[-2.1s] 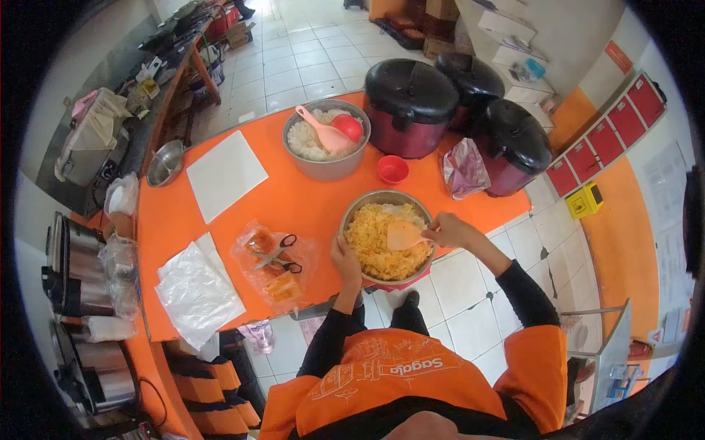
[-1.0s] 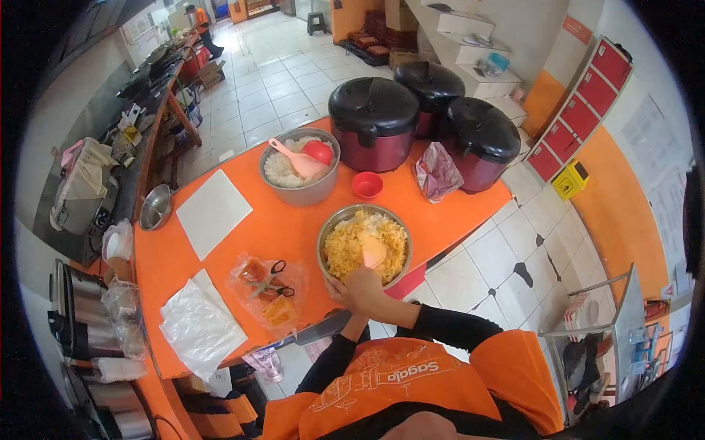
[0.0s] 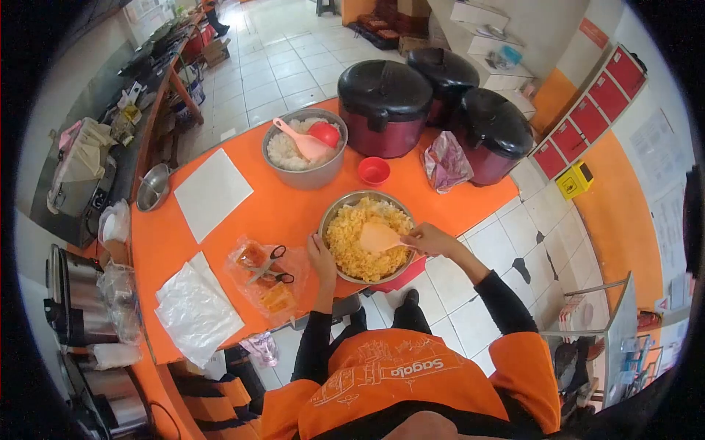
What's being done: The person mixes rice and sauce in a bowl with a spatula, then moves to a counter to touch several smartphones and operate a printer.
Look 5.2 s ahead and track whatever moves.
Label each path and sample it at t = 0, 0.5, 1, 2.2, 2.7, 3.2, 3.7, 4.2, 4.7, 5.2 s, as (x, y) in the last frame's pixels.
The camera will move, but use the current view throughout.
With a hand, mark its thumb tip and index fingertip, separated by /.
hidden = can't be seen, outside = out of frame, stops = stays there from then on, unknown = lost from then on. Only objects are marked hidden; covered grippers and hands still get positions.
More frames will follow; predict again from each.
peach plastic rice spatula: (383, 238) (370, 220) (370, 228) hidden hidden hidden hidden hidden hidden hidden
left hand: (317, 235)/(320, 233) (317, 235)/(323, 227) (316, 235)/(318, 228) (604, 396)/(608, 382) unknown
right hand: (403, 238)/(412, 249) (378, 213)/(392, 211) (376, 217)/(376, 210) outside unknown

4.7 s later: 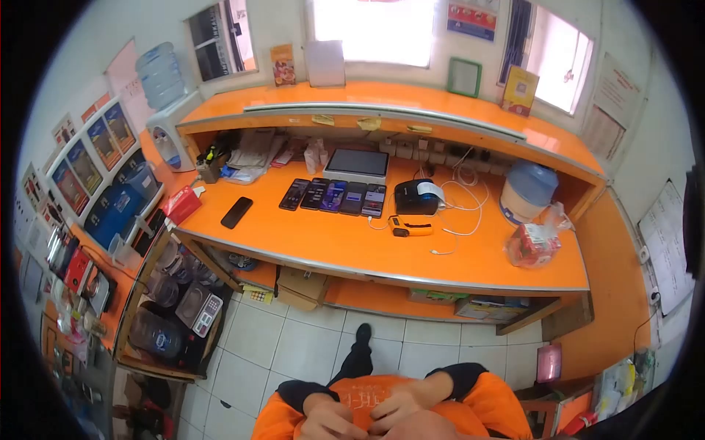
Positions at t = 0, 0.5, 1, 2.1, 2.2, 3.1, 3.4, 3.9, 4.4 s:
white paper receipt: (431, 191) (431, 191) (429, 189) (436, 203) (427, 207) (415, 213) (415, 209) (415, 208) (447, 236)
black receipt printer: (416, 197) (416, 197) (416, 197) (418, 174) (418, 173) (428, 189) (428, 194) (427, 196) (426, 202)
smartphone with white charging cable: (374, 200) (374, 200) (374, 200) (374, 200) (374, 200) (375, 217) (376, 218) (376, 212) (376, 205)
left hand: outside (355, 182)/(353, 172) (358, 202)/(351, 191) (414, 191)/(409, 174) (390, 184)/(385, 175) (391, 200)/(380, 187) (391, 204)/(378, 188) (390, 199)/(377, 179) (391, 196)/(375, 177)
right hand: (389, 437)/(386, 435) (442, 174)/(441, 167) (445, 170)/(439, 172) (435, 175)/(439, 179) (427, 180)/(430, 182) (424, 183)/(423, 186) (425, 184)/(423, 187) (425, 183)/(424, 187) (461, 210)/(458, 214)

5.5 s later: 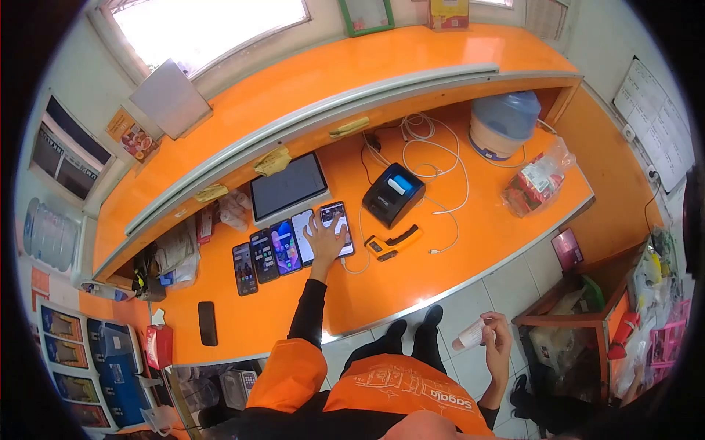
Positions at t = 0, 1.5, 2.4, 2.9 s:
white paper receipt: (469, 335) (472, 335) (464, 335) (410, 297)
left hand: (343, 228)/(339, 215) (348, 216)/(319, 204) (344, 211)/(317, 201) (300, 249)/(290, 233)
right hand: (487, 327)/(483, 333) (487, 328)/(484, 335) (477, 325)/(477, 330) (410, 280)/(411, 282)

